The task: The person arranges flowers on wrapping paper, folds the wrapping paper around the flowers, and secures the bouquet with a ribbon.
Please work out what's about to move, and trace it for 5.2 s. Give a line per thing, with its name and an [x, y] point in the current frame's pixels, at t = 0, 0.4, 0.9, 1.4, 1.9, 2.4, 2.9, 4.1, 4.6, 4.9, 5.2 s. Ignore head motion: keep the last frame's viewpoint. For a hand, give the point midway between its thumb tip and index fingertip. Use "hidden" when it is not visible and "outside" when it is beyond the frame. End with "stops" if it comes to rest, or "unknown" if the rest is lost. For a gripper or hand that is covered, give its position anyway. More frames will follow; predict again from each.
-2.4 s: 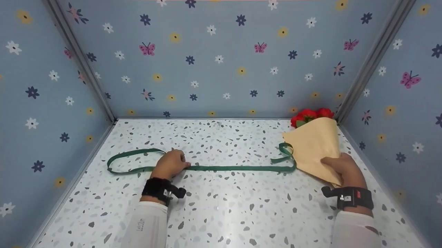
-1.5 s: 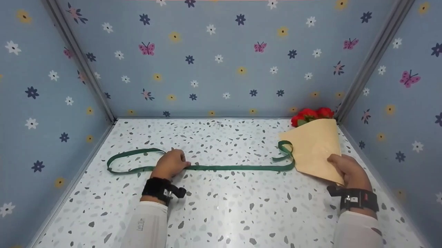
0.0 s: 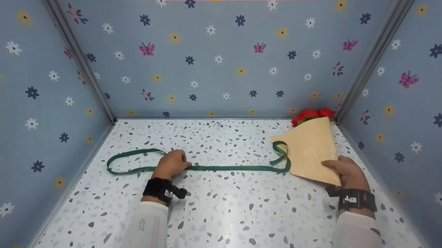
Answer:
red rose bouquet in tan wrapping paper: [311, 145] [320, 142] [337, 127] [316, 114] [254, 120] [252, 117] [247, 114] [221, 118] [227, 135] [229, 144] [230, 144]
left hand: [183, 162] [184, 162] [185, 162] [199, 149] [223, 140] [228, 146] [231, 132] [223, 131] [221, 139] [222, 145] [220, 149]
right hand: [318, 158] [323, 154] [336, 143] [311, 129] [263, 134] [259, 130] [250, 134] [232, 150] [227, 167] [227, 166] [230, 164]

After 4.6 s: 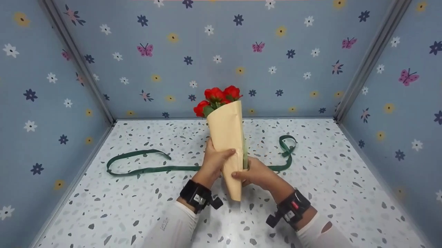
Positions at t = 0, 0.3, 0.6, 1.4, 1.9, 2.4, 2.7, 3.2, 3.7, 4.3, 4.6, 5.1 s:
red rose bouquet in tan wrapping paper: [227, 135] [228, 144] stops
green ribbon: [196, 168] [196, 168] [196, 168] [190, 168] [215, 168] [216, 169] [215, 170] [217, 170] [217, 167] stops
left hand: [221, 139] [222, 145] [220, 149] [214, 155] [196, 165] [184, 168] [183, 168] [184, 165] [193, 143] [192, 136] [192, 136] [197, 138]
right hand: [227, 167] [227, 167] [230, 164] [252, 161] [271, 164] [277, 164] [274, 167] [273, 163] [266, 142] [267, 139] [270, 143] [265, 143]

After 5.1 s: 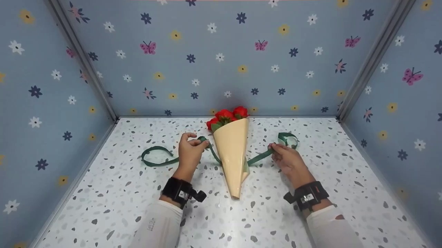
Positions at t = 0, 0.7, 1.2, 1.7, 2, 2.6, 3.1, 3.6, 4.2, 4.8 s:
green ribbon: [219, 161] [219, 161] [219, 161] [219, 159] [220, 157] [229, 150] [231, 146] [233, 150] [232, 148] [226, 152]
left hand: [199, 136] [199, 142] [204, 142] [204, 141] [210, 139] [224, 135] [225, 137] [222, 142] [216, 141] [190, 142]
right hand: [266, 141] [265, 141] [263, 144] [262, 142] [260, 139] [234, 139] [228, 143] [229, 145] [233, 139] [233, 141]

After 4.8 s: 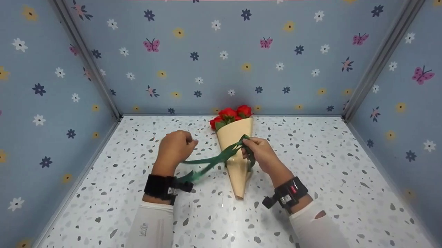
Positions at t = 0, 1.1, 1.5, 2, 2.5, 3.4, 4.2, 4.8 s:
green ribbon: [230, 152] [237, 151] [235, 152] [236, 151] [241, 150] [236, 153] [232, 147] [236, 146]
left hand: [193, 141] [233, 152] [229, 144] [230, 143] [234, 148] [231, 146] [222, 138] [215, 136]
right hand: [237, 140] [236, 140] [236, 140] [234, 142] [236, 141] [235, 144] [242, 135] [258, 128]

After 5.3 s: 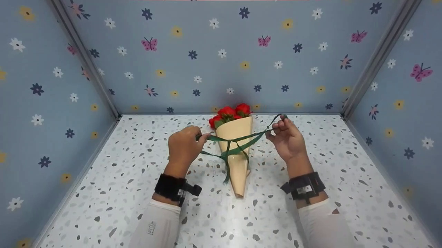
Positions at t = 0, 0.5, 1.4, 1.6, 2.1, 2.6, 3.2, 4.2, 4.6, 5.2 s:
green ribbon: [234, 146] [243, 146] [232, 162] [233, 162] [232, 160] [234, 159] [236, 159] stops
left hand: [199, 133] [186, 136] [194, 146] [214, 157] [214, 153] [202, 153] [191, 154] [195, 149] [208, 138] [213, 133]
right hand: [277, 115] [288, 115] [280, 137] [267, 141] [244, 162] [255, 159] [267, 162] [268, 156] [265, 164] [267, 156]

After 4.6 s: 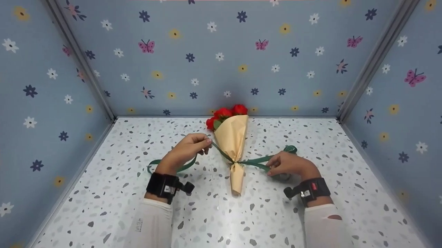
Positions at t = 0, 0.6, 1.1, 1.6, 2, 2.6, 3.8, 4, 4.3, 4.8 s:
green ribbon: [235, 163] [236, 162] [236, 161] [236, 162] [236, 162] [227, 155] stops
left hand: [205, 141] [210, 136] [217, 143] [219, 142] [216, 141] [214, 141] [201, 152] [202, 157] [207, 144] [210, 138]
right hand: [262, 167] [265, 160] [258, 146] [251, 132] [245, 134] [213, 124] [226, 143] stops

